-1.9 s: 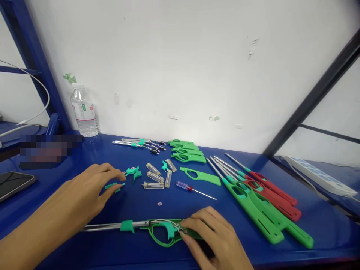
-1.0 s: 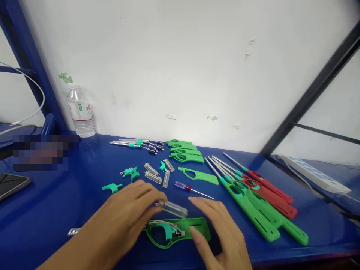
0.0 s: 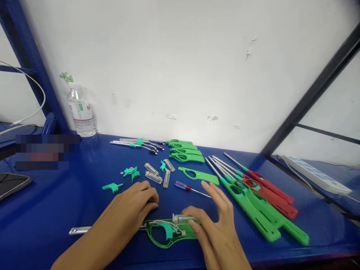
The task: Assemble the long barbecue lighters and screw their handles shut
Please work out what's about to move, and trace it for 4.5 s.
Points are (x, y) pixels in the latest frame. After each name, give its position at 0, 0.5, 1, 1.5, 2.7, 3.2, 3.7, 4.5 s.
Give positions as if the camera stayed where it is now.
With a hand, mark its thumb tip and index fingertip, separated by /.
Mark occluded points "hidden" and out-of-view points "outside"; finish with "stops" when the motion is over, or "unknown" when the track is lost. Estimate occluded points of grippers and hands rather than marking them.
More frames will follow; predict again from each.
clear plastic fuel tank: (187, 220) (187, 219) (196, 214) (191, 220) (184, 224) (184, 225) (181, 225) (195, 220)
small white valve lever: hidden hidden hidden (171, 205) hidden hidden (177, 224) (191, 222)
left hand: (152, 201)/(154, 209) (149, 196)/(154, 202) (150, 195)/(150, 203) (175, 197)/(172, 200) unknown
right hand: (198, 218)/(185, 214) (197, 217)/(185, 212) (202, 217)/(191, 210) (199, 222)/(188, 212) (197, 222)/(183, 213) (194, 225)/(183, 216) (196, 227)/(178, 216) (190, 221)/(183, 223)

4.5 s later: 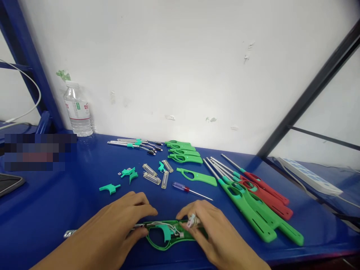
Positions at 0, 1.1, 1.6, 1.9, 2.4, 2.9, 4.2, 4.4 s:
clear plastic fuel tank: (193, 221) (187, 236) (195, 215) (186, 215) (189, 215) (186, 216) (184, 213) (183, 212)
small white valve lever: (190, 224) (182, 243) (190, 216) (181, 215) (180, 215) hidden hidden hidden
left hand: (140, 225)/(156, 221) (139, 227)/(153, 237) (163, 210)/(173, 216) (166, 210)/(173, 222) (166, 211)/(173, 223) (166, 210)/(174, 225) (166, 207)/(171, 218) (166, 205)/(173, 219)
right hand: (188, 222)/(181, 224) (183, 217)/(181, 234) (188, 214)/(189, 221) (189, 207)/(191, 225) (187, 208)/(186, 224) (185, 212)/(182, 223) (186, 211)/(182, 220) (187, 210)/(181, 217)

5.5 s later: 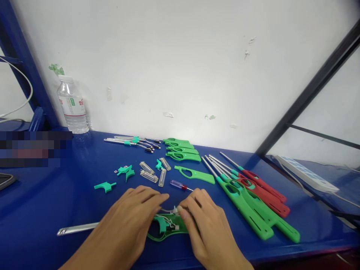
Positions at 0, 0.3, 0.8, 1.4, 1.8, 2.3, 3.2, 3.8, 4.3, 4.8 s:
left hand: (151, 200)/(167, 206) (135, 208)/(140, 219) unknown

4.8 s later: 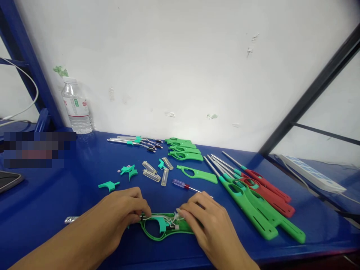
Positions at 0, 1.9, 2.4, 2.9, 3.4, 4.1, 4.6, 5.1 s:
left hand: (138, 209)/(147, 223) (136, 210)/(147, 222) (135, 210)/(147, 222) (135, 210)/(147, 223) (134, 211)/(148, 222) (136, 208)/(146, 224) (159, 230)/(175, 227) (161, 228)/(174, 235)
right hand: (181, 208)/(175, 215) (191, 211)/(177, 210) (191, 213)/(174, 208) (191, 211)/(177, 209) (191, 211)/(176, 209) (193, 216)/(175, 213) (191, 217)/(173, 211) (191, 217)/(173, 211)

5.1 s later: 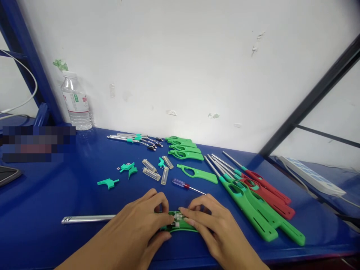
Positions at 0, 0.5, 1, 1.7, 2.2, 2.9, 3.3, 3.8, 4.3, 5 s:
green lighter body with metal barrel: (168, 225) (163, 222) (163, 221) (162, 222) (162, 222) (162, 222) (161, 222) (161, 222) stops
green handle cover half: (198, 174) (198, 174) (198, 174) (198, 174) (198, 174) (198, 174) (197, 173) (190, 194) (170, 221) (171, 223)
left hand: (160, 227)/(173, 234) (146, 211)/(164, 217) (139, 212)/(141, 222) (138, 212)/(140, 223) (138, 212)/(140, 226) (136, 216)/(139, 225) (133, 214)/(139, 222) (132, 215)/(140, 223) unknown
right hand: (191, 216)/(173, 210) (189, 217)/(173, 211) (188, 216)/(173, 210) (187, 216)/(173, 212) (188, 215)/(174, 211) (196, 202)/(184, 193) (208, 180)/(198, 172) (227, 205)/(193, 185) (208, 218)/(176, 209) (189, 228)/(169, 213)

